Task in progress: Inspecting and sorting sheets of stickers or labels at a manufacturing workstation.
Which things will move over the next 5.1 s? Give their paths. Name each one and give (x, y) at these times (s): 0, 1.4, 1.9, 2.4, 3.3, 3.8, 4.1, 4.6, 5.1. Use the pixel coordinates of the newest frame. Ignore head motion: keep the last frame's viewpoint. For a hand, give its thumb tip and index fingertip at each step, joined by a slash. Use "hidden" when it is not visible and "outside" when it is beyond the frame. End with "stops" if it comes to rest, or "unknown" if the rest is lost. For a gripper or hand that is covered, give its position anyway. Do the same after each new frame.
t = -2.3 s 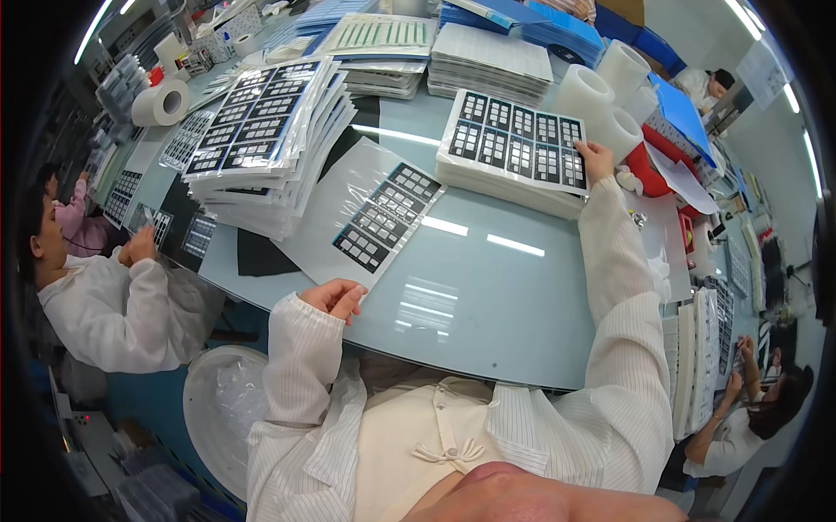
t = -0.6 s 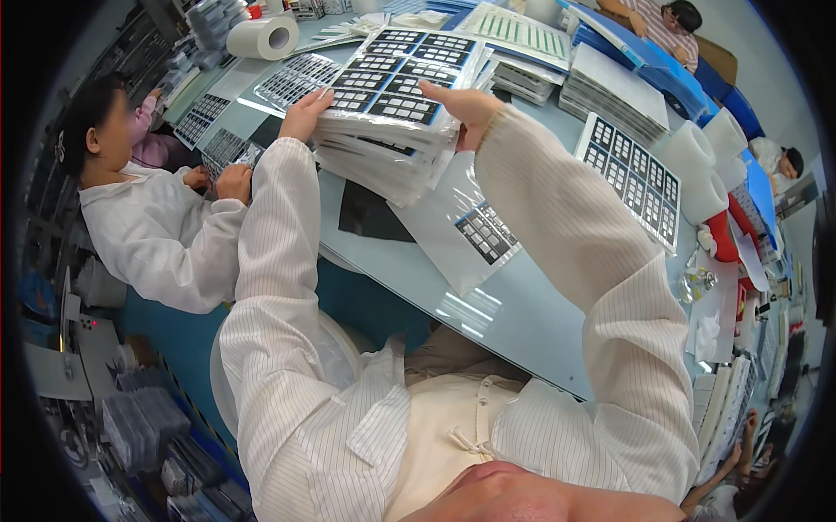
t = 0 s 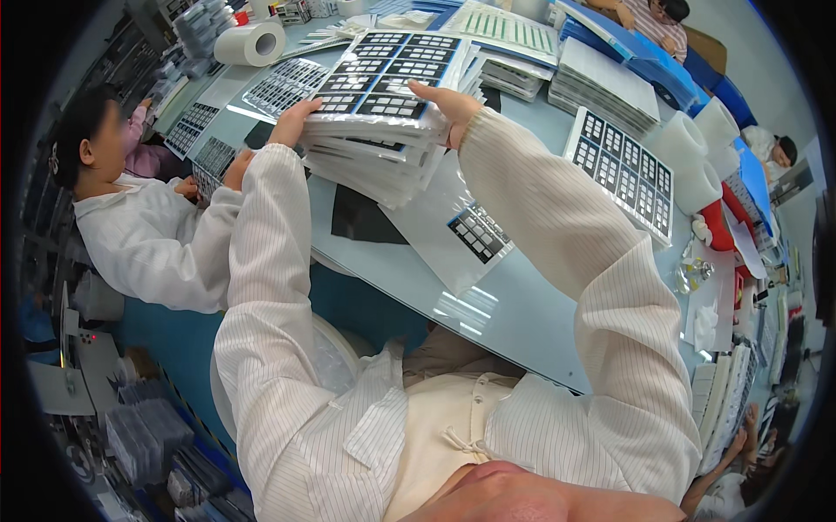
bundle of black label sheets: (385, 89) (518, 205) (636, 274) (642, 324) (638, 318) (603, 310) (584, 329) (573, 332) (573, 332)
single sheet of ten black labels: (385, 78) (516, 205) (624, 300) (625, 316) (625, 349) (588, 339) (584, 329) (573, 332) (573, 332)
left hand: (313, 98)/(321, 105) (420, 146)/(435, 140) (549, 294)/(552, 254) (571, 349)/(572, 212) (639, 325)/(606, 202) (540, 330)/(549, 293) (553, 313)/(536, 296) (529, 268)/(514, 246) (541, 261)/(555, 231)
right hand: (407, 88)/(425, 103) (620, 256)/(598, 209) (700, 339)/(705, 270) (674, 396)/(727, 316) (624, 400)/(670, 348) (617, 380)/(640, 359) (626, 364)/(623, 350) (653, 375)/(660, 363) (571, 258)/(571, 241)

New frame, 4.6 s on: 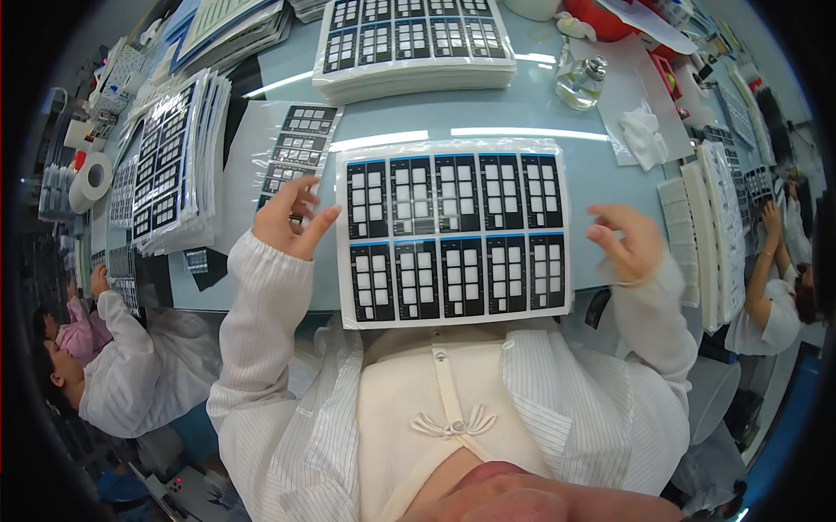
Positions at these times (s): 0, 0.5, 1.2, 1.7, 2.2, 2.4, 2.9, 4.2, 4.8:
clear protective film: (455, 235) (455, 235) (455, 235) (443, 234) (428, 227) (431, 236) (437, 235) (293, 326) (269, 391)
left hand: (334, 212)/(318, 196) (349, 192)/(341, 153) (346, 181)/(345, 162) (327, 149)/(328, 165) (344, 155)/(335, 172) (344, 156)/(335, 171) (365, 234)/(383, 192) (271, 383)/(252, 305) (266, 415)/(264, 414)
right hand: (585, 237)/(592, 214) (373, 169)/(357, 152) (372, 166)/(355, 149) (365, 166)/(369, 166) (438, 236)/(434, 231) (463, 267)/(457, 258) (480, 266)/(475, 264) (327, 436)/(264, 465) (565, 196)/(564, 185)

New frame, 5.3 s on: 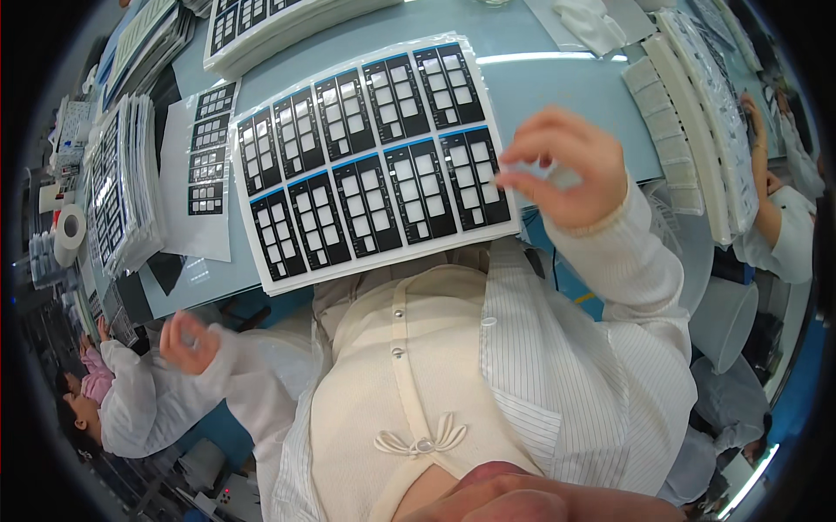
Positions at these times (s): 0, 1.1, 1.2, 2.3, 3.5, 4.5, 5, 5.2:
single sheet of ten black labels: (375, 153) (378, 158) (379, 157) (364, 154) (383, 154) (373, 172) (387, 178) (390, 176)
left hand: (183, 315)/(178, 315) (425, 278)/(445, 254) (425, 277)/(445, 253) (427, 258)/(458, 226) (265, 377)/(263, 376) (247, 203)/(240, 219) (265, 198)/(253, 216) (268, 198)/(256, 217)
right hand: (507, 176)/(514, 155) (499, 252)/(495, 236) (500, 250)/(495, 234) (527, 105)/(532, 103) (487, 102)/(491, 74) (484, 125)/(489, 76) (515, 110)/(515, 100) (516, 118)/(527, 124)

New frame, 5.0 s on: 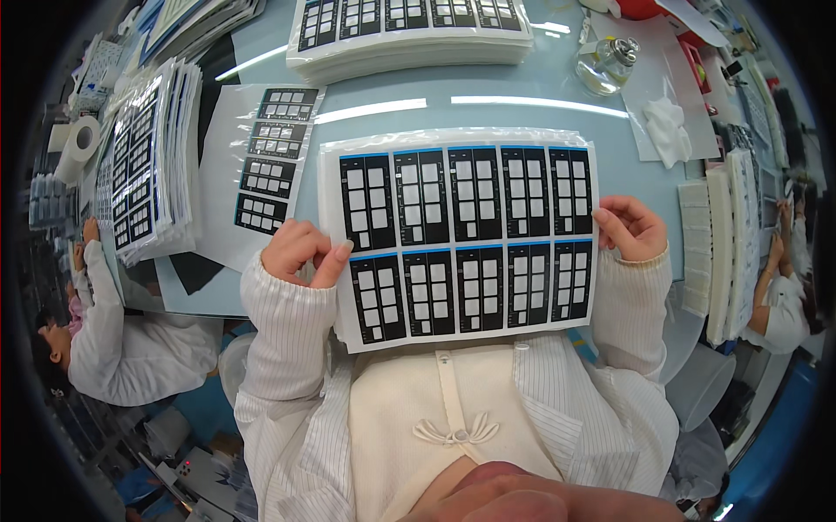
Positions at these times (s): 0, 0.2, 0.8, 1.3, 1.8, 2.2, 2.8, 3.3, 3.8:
single sheet of ten black labels: (468, 245) (472, 245) (470, 258) (462, 263) (460, 265) (460, 261) (456, 259) (458, 250) (466, 226)
left hand: (346, 245)/(327, 262) (348, 246)/(329, 261) (332, 282)/(317, 292) (323, 286)/(308, 293) (314, 287)/(295, 296) (309, 287)/(293, 296) (303, 286)/(285, 296) (283, 275)/(262, 293) (258, 245)/(258, 267)
right hand: (597, 214)/(597, 200) (598, 224)/(603, 228) (632, 250)/(633, 254) (629, 256)/(630, 258) (624, 261)/(626, 260) (621, 261)/(624, 261) (614, 265)/(620, 262) (624, 250)/(628, 251) (635, 220)/(636, 226)

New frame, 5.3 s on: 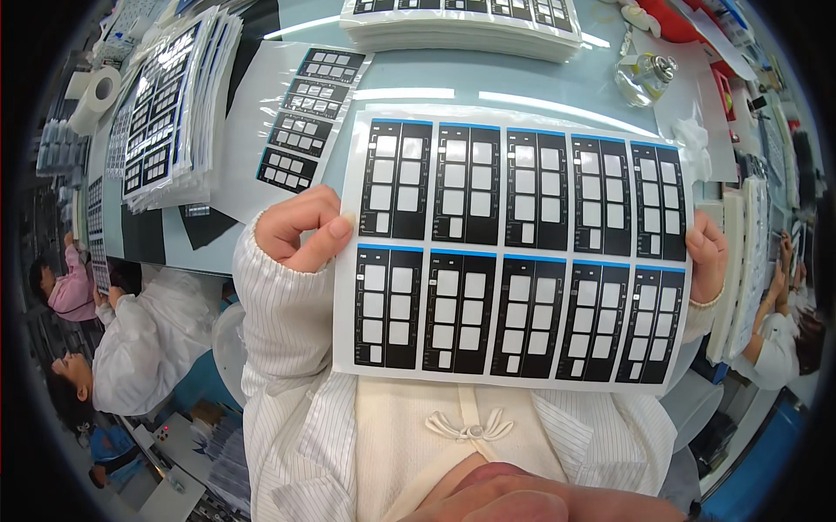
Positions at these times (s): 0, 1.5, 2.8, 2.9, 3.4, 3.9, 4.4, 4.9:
single sheet of ten black labels: (515, 253) (516, 265) (500, 262) (497, 261) (477, 263) (478, 260) (468, 256) (469, 250)
left hand: (350, 222)/(332, 248) (335, 237)/(330, 258) (307, 235)/(310, 260) (306, 235)/(304, 262) (277, 238)/(277, 261) (270, 231)/(269, 258) (256, 233)/(256, 259) (263, 220)/(258, 252)
right hand: (690, 231)/(688, 246) (679, 258)/(678, 271) (661, 252)/(656, 267) (658, 253)/(654, 268) (638, 256)/(638, 269) (634, 257)/(636, 271) (624, 255)/(627, 269) (625, 237)/(624, 259)

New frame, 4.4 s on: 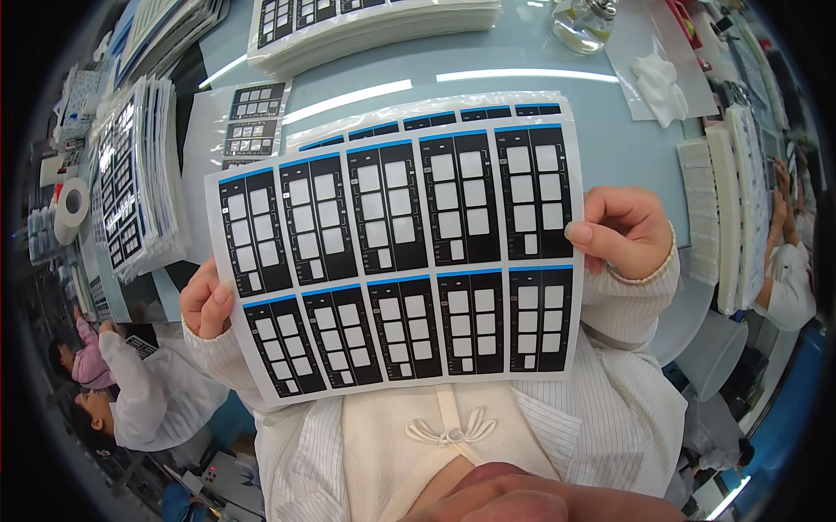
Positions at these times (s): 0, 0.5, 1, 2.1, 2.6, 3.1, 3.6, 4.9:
single sheet of ten black labels: (397, 271) (397, 264) (405, 261) (409, 203) (412, 203) (422, 210) stops
left hand: (218, 288)/(227, 309) (222, 274)/(228, 301) (224, 274)/(247, 249) (217, 215)/(241, 216) (228, 212)/(246, 216) (236, 220)/(258, 217) (241, 220)/(263, 210) (236, 211)/(256, 209)
right hand: (576, 230)/(586, 244) (573, 211)/(579, 234) (583, 201)/(590, 225) (570, 138)/(566, 166) (576, 133)/(570, 161) (596, 141)/(595, 165) (604, 140)/(603, 165) (592, 141)/(587, 164)

